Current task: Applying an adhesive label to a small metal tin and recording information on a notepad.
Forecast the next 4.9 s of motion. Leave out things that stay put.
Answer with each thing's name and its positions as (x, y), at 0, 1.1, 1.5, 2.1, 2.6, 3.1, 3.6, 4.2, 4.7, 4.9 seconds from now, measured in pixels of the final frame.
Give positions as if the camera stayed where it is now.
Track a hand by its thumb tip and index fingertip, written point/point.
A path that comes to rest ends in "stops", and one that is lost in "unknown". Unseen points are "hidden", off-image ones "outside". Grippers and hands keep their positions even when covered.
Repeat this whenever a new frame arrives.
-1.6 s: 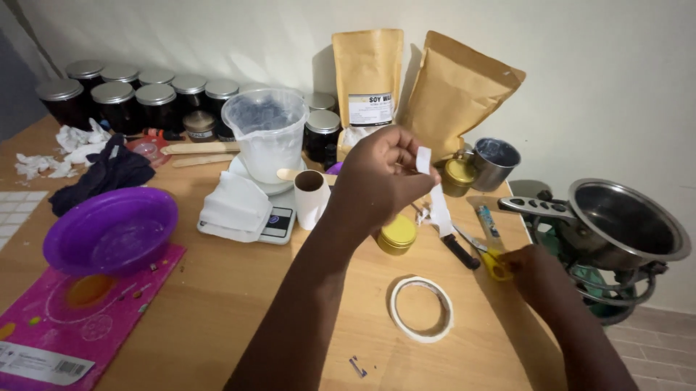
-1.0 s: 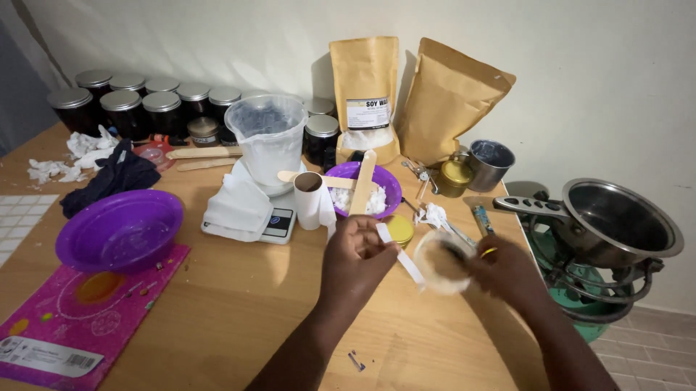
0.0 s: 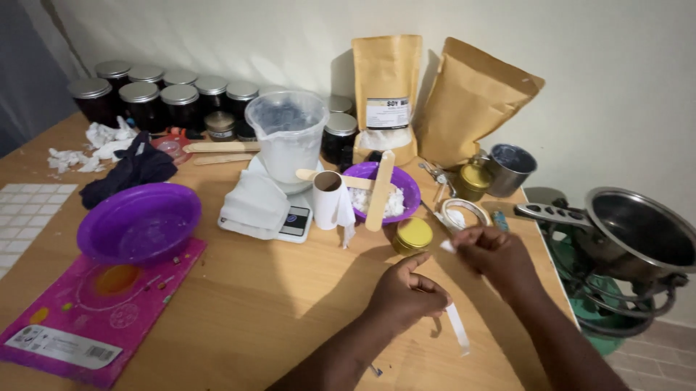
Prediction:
white adhesive label strip: (457, 325) (434, 282) (411, 261) (413, 253) (416, 254) (415, 257) (418, 256) (419, 258) (414, 263) (425, 263)
small gold metal tin: (412, 237) (412, 237) (412, 237) (412, 237) (412, 237) (412, 237) (412, 237) (412, 237) (416, 247) (424, 268)
left hand: (449, 300)/(428, 258) (420, 264)/(405, 241) (399, 254)/(388, 240) (402, 248)/(388, 234) (401, 248)/(388, 236) (412, 260)/(406, 244) (403, 247)/(392, 237) (403, 259)/(396, 248) (402, 264)/(395, 238) (409, 271)/(393, 233)
right hand: (459, 246)/(455, 245) (443, 194)/(445, 208) (426, 262)/(433, 255) (426, 268)/(429, 257) (428, 265)/(429, 259) (407, 267)/(416, 248) (419, 266)/(425, 262) (437, 261)/(433, 257) (428, 270)/(425, 267) (443, 274)/(441, 266)

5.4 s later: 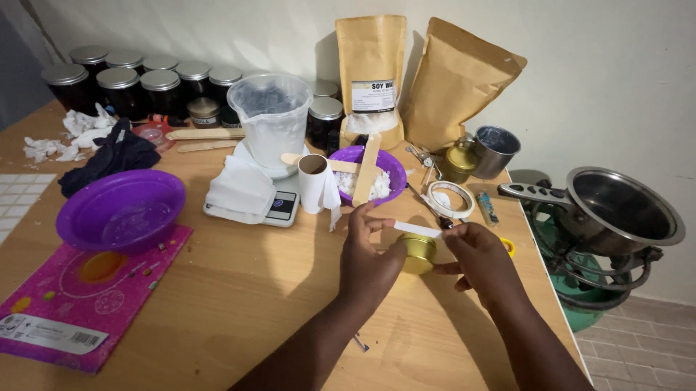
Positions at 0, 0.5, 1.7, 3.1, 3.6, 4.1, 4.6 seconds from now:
left hand: (398, 243)/(374, 204) (394, 234)/(372, 211) (382, 238)/(365, 231) (378, 236)/(357, 233) stops
right hand: (444, 238)/(442, 239) (443, 232)/(443, 233) (438, 234)/(434, 232) (432, 237)/(429, 235) stops

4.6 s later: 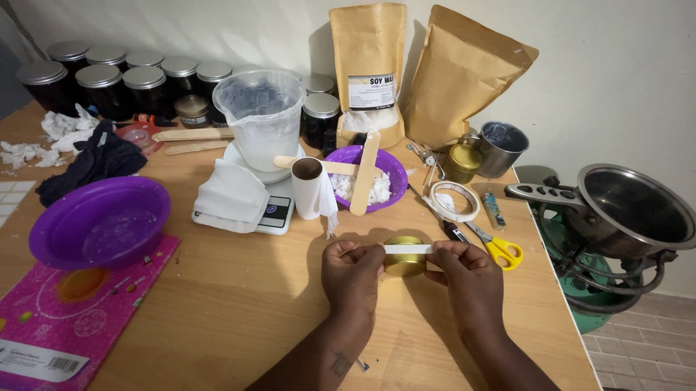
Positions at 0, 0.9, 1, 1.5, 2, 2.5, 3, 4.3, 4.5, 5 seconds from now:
white adhesive label strip: (408, 249) (407, 247) (407, 247) (405, 247) (405, 246) (420, 238) (423, 251) (422, 241) stops
small gold metal tin: (405, 256) (405, 256) (405, 256) (404, 254) (404, 255) (419, 245) (423, 251) (421, 241) stops
left hand: (379, 249)/(352, 245) (378, 250)/(353, 244) (379, 251)/(354, 245) (381, 249)/(355, 243) (381, 248)/(357, 235) (399, 242)/(398, 236) (396, 247)/(416, 237) (400, 236)/(401, 231) (403, 238)/(404, 230) (412, 242)/(413, 231)
right hand: (436, 249)/(432, 246) (434, 251)/(431, 249) (434, 251)/(434, 250) (429, 251)/(429, 249) (433, 249)/(440, 251) (441, 245)/(440, 228) (448, 251)/(447, 229) (442, 245)/(428, 213) (445, 246)/(432, 211) (445, 244)/(437, 214)

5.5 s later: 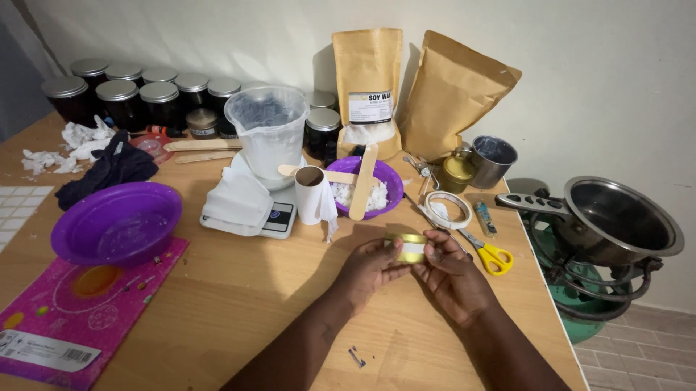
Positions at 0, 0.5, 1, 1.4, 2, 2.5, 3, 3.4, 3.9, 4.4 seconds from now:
white adhesive label strip: (412, 249) (414, 248) (414, 256) (415, 254) (400, 235) (403, 234) (406, 242) (419, 259) (415, 269) (415, 269)
small gold metal tin: (410, 249) (412, 248) (413, 254) (414, 253) (398, 238) (401, 237) (404, 246) (414, 270) (415, 278) (415, 278)
black pen with cap: (415, 204) (415, 204) (415, 204) (415, 204) (415, 204) (418, 192) (421, 182) (460, 212) (409, 233) (427, 229)
left hand: (399, 243)/(408, 240) (400, 246)/(409, 243) (404, 255)/(406, 247) (402, 245)/(406, 246) (375, 223)/(391, 235) (412, 263)/(391, 228) (420, 275)/(405, 241) (428, 302)/(406, 263) (404, 243)/(392, 223) (408, 239)/(406, 242)
right hand: (426, 251)/(428, 236) (434, 244)/(424, 231) (426, 259)/(424, 236) (431, 250)/(423, 232) (427, 248)/(420, 229) (414, 207)/(410, 195) (419, 187)/(422, 179) (499, 212)/(494, 211) (444, 215)/(441, 210) (446, 214)/(434, 215)

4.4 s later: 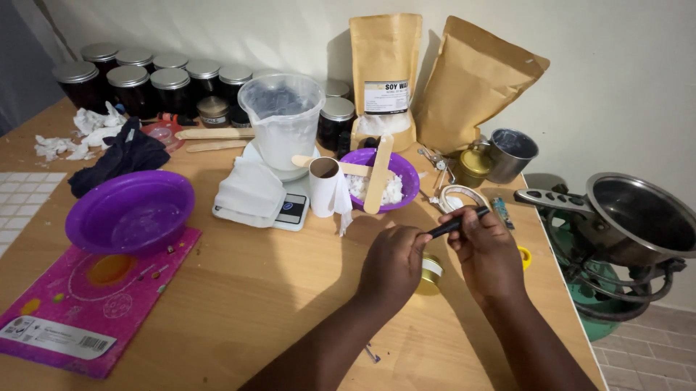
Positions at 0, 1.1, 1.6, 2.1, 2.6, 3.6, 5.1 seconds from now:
small gold metal tin: (430, 274) (430, 274) (430, 274) (430, 274) hidden hidden (410, 210)
black pen with cap: (448, 227) (382, 191) (384, 219) (401, 233) (427, 224) (462, 258) (431, 211)
empty purple plastic bowl: (130, 212) (130, 212) (130, 212) (130, 212) (130, 212) (162, 185) (160, 160)
pink notebook: (97, 295) (97, 295) (97, 295) (97, 295) (97, 295) (97, 295) (236, 331)
left hand: (428, 236)/(425, 239) (377, 211)/(387, 209) (382, 212)/(387, 211) (405, 227)/(406, 224) (348, 253)/(355, 259) (145, 207)/(141, 203) (295, 282)/(260, 254)
right hand: (468, 211)/(456, 212) (586, 197)/(588, 202) (432, 244)/(437, 232) (420, 249)/(425, 237) (450, 212)/(446, 218) (444, 286)/(456, 268) (386, 230)/(413, 205)

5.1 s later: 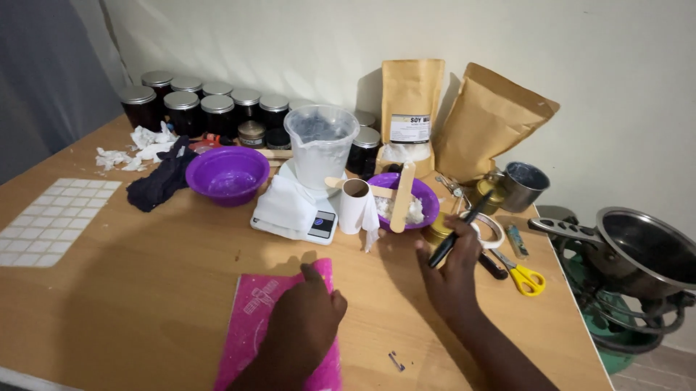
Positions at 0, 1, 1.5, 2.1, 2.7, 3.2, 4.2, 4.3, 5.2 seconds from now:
black pen with cap: (461, 229) (420, 320) (408, 305) (376, 225) (410, 269) (388, 274) (311, 252) (314, 249) (298, 262)
pink notebook: (277, 331) (379, 325) (381, 323) (381, 323) (381, 323) (381, 323) (388, 319) (385, 315) (446, 322)
left hand: (334, 289)/(301, 263) (350, 300)/(350, 315) (400, 283)/(414, 298) (368, 232)/(388, 225) (393, 268)/(409, 259) (383, 277)/(397, 263) (309, 257)/(310, 250) (319, 253)/(313, 250) (398, 323)/(413, 308)
right hand: (419, 245)/(444, 224) (414, 379)/(403, 341) (416, 358)/(419, 324) (447, 292)/(435, 277) (425, 287)/(424, 270) (406, 283)/(397, 298) (437, 381)/(422, 330) (442, 375)/(436, 321) (526, 327)/(563, 305)

